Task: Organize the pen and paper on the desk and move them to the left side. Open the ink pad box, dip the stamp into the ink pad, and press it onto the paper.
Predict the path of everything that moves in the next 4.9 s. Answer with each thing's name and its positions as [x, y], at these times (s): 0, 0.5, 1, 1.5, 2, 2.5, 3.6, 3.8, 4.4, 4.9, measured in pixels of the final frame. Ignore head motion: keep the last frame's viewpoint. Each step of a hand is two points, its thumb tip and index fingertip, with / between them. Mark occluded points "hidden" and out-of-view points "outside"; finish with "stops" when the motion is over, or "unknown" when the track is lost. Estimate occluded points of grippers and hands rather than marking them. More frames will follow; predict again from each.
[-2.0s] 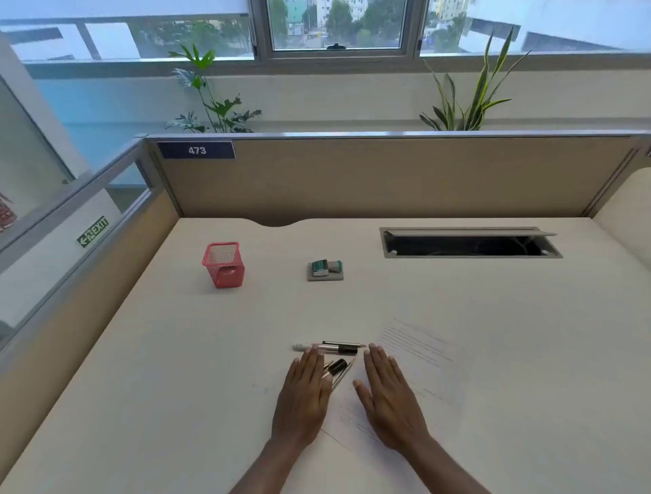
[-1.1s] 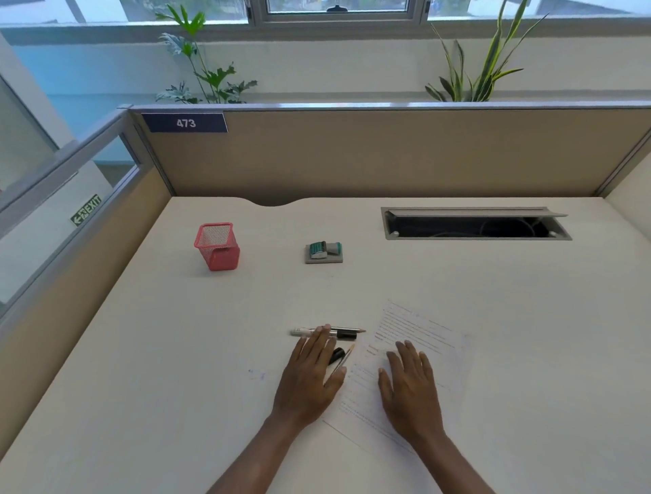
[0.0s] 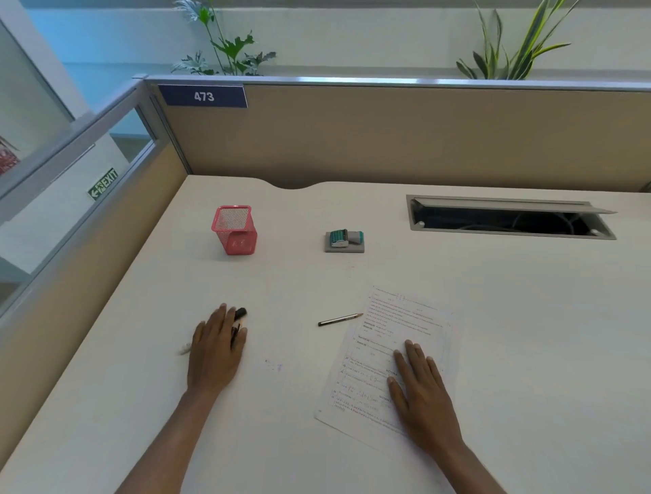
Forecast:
printed paper sheet: [392, 365] [392, 365] [392, 365] [358, 362] stops
black striped pencil: [340, 319] [342, 319] [252, 335] [248, 341] [248, 341] [248, 341] [248, 341] [248, 341] hidden hidden
left hand: [242, 329]/[233, 313] [333, 328]/[330, 328] [243, 348]/[239, 358] [310, 361]/[308, 338] [310, 373]/[309, 339] [308, 373]/[307, 339] [308, 373]/[307, 340] [309, 365]/[305, 336] [323, 270]/[309, 237] [331, 257]/[319, 221]
right hand: [394, 375]/[398, 352] [393, 374]/[398, 352] [390, 374]/[393, 347] [394, 355]/[393, 336] [402, 358]/[405, 336] [403, 357]/[403, 335] [399, 360]/[405, 339] [403, 355]/[408, 338] [366, 264]/[377, 244] [357, 245]/[357, 233]

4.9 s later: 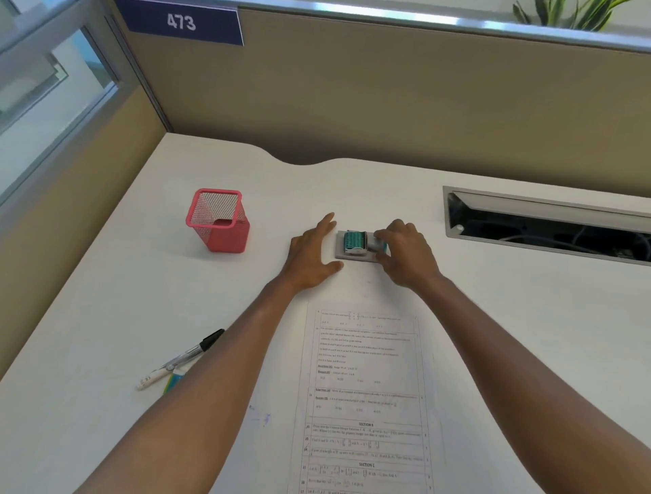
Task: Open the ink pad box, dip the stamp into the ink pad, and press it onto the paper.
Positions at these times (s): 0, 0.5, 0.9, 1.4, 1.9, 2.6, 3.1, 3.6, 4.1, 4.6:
teal and grey stamp: [364, 242] [368, 275] [365, 282] [365, 282] [365, 282] [365, 282] [365, 282] [365, 282] [378, 256] [360, 246]
grey ink pad box: [359, 252] [359, 252] [359, 252] [361, 244] [361, 244] [360, 241] [357, 239] stops
left hand: [342, 263]/[330, 214] [341, 259]/[334, 216] [340, 258]/[335, 217] [341, 258]/[335, 218] [341, 257]/[341, 223] [341, 258]/[337, 213] [348, 250]/[331, 210] [346, 261]/[340, 225] [342, 256]/[337, 223] [343, 256]/[338, 223]
right hand: [378, 252]/[378, 234] [380, 282]/[378, 270] [378, 261]/[386, 243] [374, 262]/[370, 236] [376, 264]/[374, 239] [382, 239]/[378, 230] [379, 213]/[376, 220] [382, 284]/[380, 264] [378, 257]/[383, 261] [358, 243]/[371, 252]

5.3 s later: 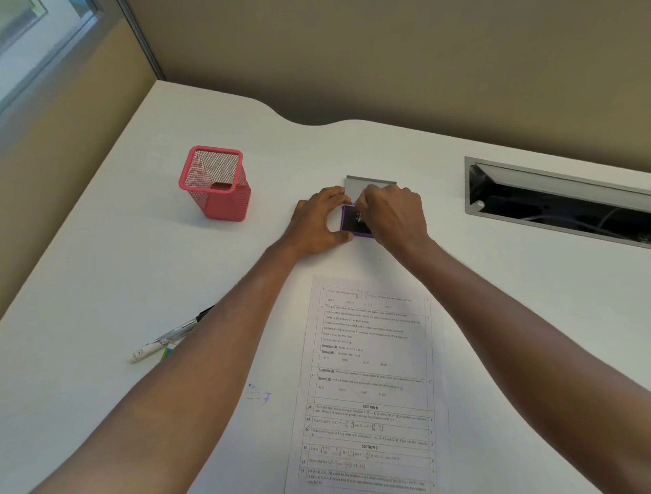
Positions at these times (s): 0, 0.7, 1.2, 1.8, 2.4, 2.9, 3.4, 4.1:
teal and grey stamp: [362, 215] [362, 220] [369, 220] [460, 364] outside outside [430, 488] [415, 485]
left hand: [352, 231]/[348, 198] [353, 232]/[348, 200] [352, 234]/[349, 200] [342, 314]/[342, 278] [330, 446]/[337, 373] [327, 443]/[338, 374] stops
right hand: [378, 205]/[380, 209] [376, 212]/[376, 213] [381, 213]/[387, 224] [459, 350]/[471, 364] outside outside [430, 477]/outside [430, 478]/[430, 489]

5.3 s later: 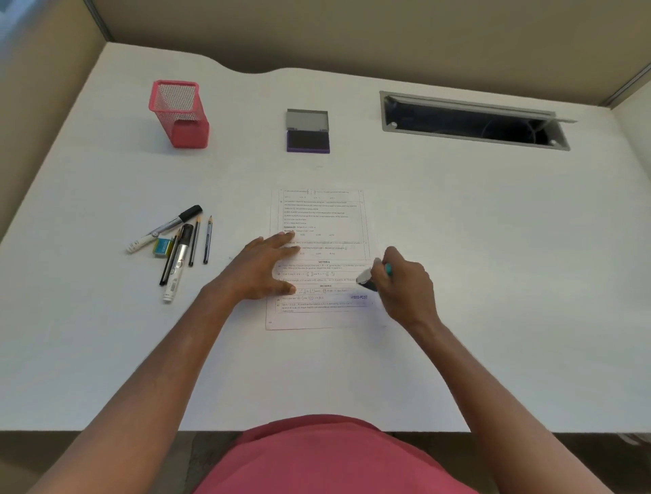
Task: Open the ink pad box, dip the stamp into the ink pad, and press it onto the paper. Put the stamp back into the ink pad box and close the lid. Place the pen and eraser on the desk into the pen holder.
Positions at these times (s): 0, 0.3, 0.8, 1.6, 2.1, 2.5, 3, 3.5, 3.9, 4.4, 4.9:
teal and grey stamp: [373, 276] [404, 228] [365, 193] [361, 175] [362, 177] [342, 144] [315, 136] stops
grey ink pad box: [308, 132] [308, 132] [308, 132] [308, 135] [311, 133] [308, 141] stops
left hand: [295, 287]/[296, 242] [297, 283]/[298, 241] [273, 161]/[271, 149] [292, 103]/[294, 109] [296, 124]/[296, 121] [297, 159]/[291, 120] [297, 155]/[288, 119] [296, 155]/[288, 119] [297, 155]/[287, 121] [240, 160]/[241, 152] [179, 210]/[168, 201]
right hand: [381, 261]/[394, 273] [418, 214]/[424, 232] [373, 202]/[371, 201] [365, 185]/[361, 192] [366, 187]/[362, 198] [348, 153]/[351, 148] [326, 142]/[326, 131] [323, 147]/[324, 129] [346, 148]/[349, 133] [326, 194]/[321, 189] [205, 222]/[210, 227]

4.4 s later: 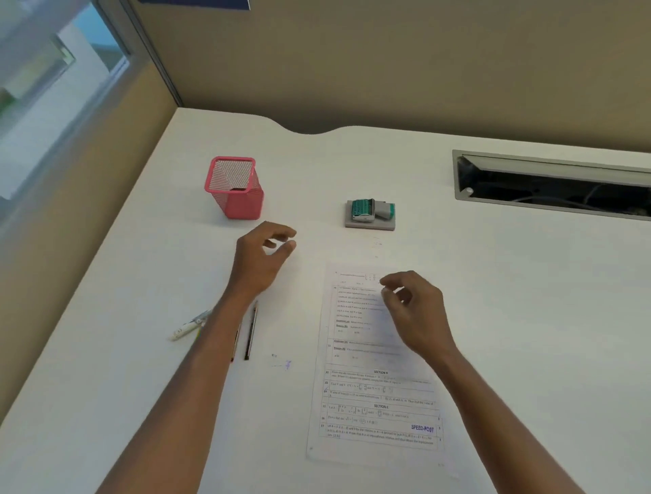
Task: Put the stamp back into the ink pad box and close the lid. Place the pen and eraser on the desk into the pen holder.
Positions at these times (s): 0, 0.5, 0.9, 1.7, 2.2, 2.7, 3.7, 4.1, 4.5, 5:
white marker with black cap: [195, 324] [211, 311] [219, 306] [219, 291] [190, 258] [166, 156] [214, 169] [218, 173] [221, 170] [218, 189]
white marker with black cap: hidden [214, 360] [210, 363] [222, 356] [229, 374] [242, 374] [239, 169] [241, 187] stops
left hand: [292, 245]/[293, 235] [224, 295]/[214, 283] [237, 299]/[233, 285] [232, 288]/[236, 279] [200, 234]/[196, 200] [157, 133]/[134, 103] [211, 151]/[199, 142] [215, 155]/[204, 146] [220, 158]/[205, 142] [204, 250]/[199, 262]
right hand: [387, 291]/[381, 285] [248, 318]/[254, 321] [220, 326]/[232, 327] [227, 313]/[226, 311] [230, 318]/[221, 310] [236, 322]/[217, 314] [248, 158]/[254, 150] [244, 180]/[251, 173] [248, 187]/[251, 180] [256, 295]/[269, 299]

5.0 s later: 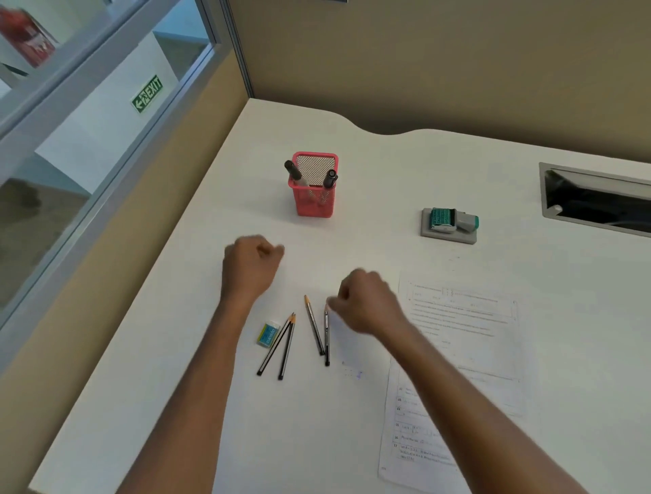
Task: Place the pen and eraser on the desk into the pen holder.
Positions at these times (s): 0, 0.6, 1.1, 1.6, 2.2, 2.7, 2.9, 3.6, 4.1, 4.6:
black striped pencil: [327, 335] [340, 317] [354, 134] [329, 170] [325, 176] [318, 177] stops
black striped pencil: [314, 325] [308, 325] [307, 309] [292, 216] [293, 151] hidden hidden hidden hidden hidden
black striped pencil: [287, 347] [287, 347] [287, 347] [287, 347] [287, 347] [287, 347] [287, 347] [313, 336] [295, 309] [303, 260]
black striped pencil: [275, 346] [275, 346] [275, 346] [275, 346] [275, 346] [275, 346] [275, 346] [275, 346] [274, 345] [280, 296]
blue and green eraser: [269, 334] [269, 334] [269, 334] [269, 334] [269, 334] [269, 334] [269, 334] [267, 337] [265, 326] [268, 178]
left hand: [281, 247]/[276, 259] [311, 297]/[300, 308] [299, 281]/[298, 290] [275, 196]/[275, 197] [286, 130]/[283, 133] [291, 139]/[289, 139] [264, 194]/[269, 199] [280, 326]/[272, 303] [271, 333]/[265, 317] [271, 183]/[271, 165]
right hand: [332, 298]/[344, 305] [337, 305]/[350, 310] [367, 120]/[373, 113] [336, 160]/[336, 158] [331, 162]/[334, 163] [371, 180]/[364, 186] [344, 262]/[343, 272] [307, 317]/[319, 321] [281, 317]/[295, 312] [285, 270]/[291, 285]

